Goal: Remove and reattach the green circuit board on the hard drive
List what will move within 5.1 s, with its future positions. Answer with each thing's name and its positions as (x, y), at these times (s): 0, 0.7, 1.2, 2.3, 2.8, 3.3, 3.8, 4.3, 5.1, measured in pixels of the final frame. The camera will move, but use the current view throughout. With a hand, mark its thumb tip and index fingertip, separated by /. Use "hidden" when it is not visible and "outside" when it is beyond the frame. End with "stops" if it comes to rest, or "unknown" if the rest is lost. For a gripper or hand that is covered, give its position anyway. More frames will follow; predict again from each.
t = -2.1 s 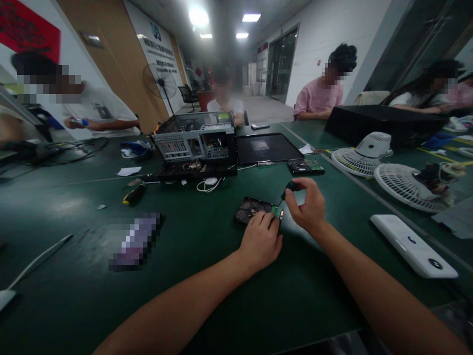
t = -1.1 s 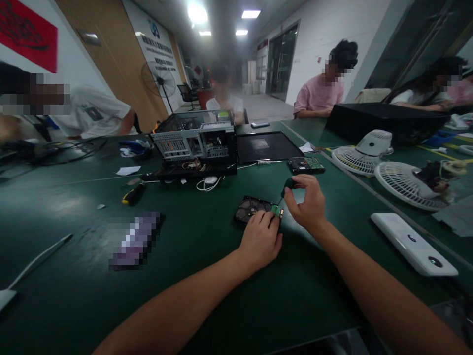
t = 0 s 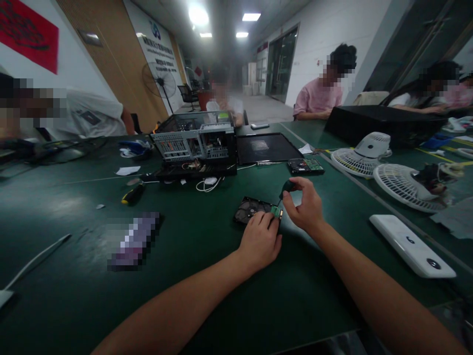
left hand: (280, 234)/(281, 219) (280, 234)/(282, 219) (280, 234)/(282, 218) (298, 252)/(309, 236) (296, 253)/(313, 234) (300, 269)/(321, 252) (297, 261)/(313, 242) (296, 258)/(306, 247) (281, 235)/(283, 225)

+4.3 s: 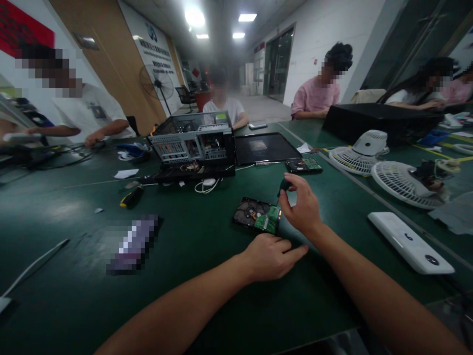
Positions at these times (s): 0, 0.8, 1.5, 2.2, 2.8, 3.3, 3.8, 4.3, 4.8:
left hand: (295, 258)/(305, 247) (280, 235)/(281, 224) stops

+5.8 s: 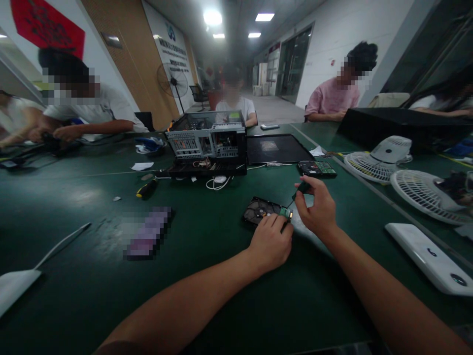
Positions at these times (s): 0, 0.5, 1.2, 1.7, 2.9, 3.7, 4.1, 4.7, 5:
green-handled screwdriver: (300, 190) (299, 191) (343, 181) (325, 195) (320, 196) (325, 196) stops
right hand: (298, 193)/(302, 177) (298, 192)/(303, 177) (336, 177)/(348, 167) (320, 195)/(321, 192) (317, 196)/(314, 194) (321, 196)/(322, 196) stops

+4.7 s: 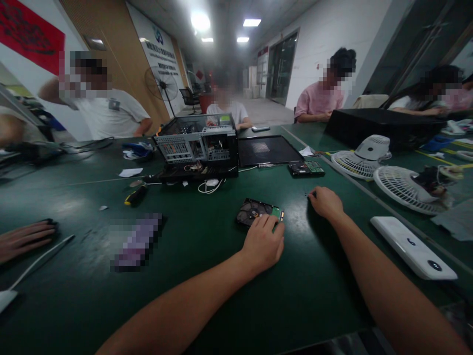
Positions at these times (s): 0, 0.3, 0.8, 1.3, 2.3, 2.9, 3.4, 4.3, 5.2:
green-handled screwdriver: (313, 194) (313, 194) (316, 194) (291, 202) (298, 202) (298, 192) (291, 191) stops
left hand: (283, 237)/(284, 226) (284, 238)/(285, 225) (279, 234)/(279, 227) (270, 223)/(274, 221) (270, 225)/(274, 219) (269, 224)/(276, 217) stops
right hand: (310, 195)/(311, 195) (312, 194)/(313, 194) (313, 196)/(314, 194) (283, 205)/(282, 204) (290, 191)/(287, 189) (298, 180)/(298, 181) (284, 192)/(289, 182) stops

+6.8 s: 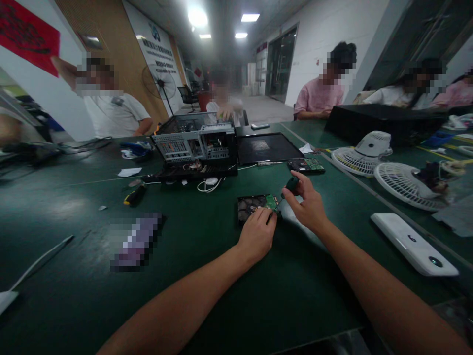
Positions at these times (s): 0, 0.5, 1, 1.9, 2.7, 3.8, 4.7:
left hand: (271, 225)/(278, 213) (285, 236)/(292, 228) (290, 240)/(285, 222) (278, 233)/(268, 210) stops

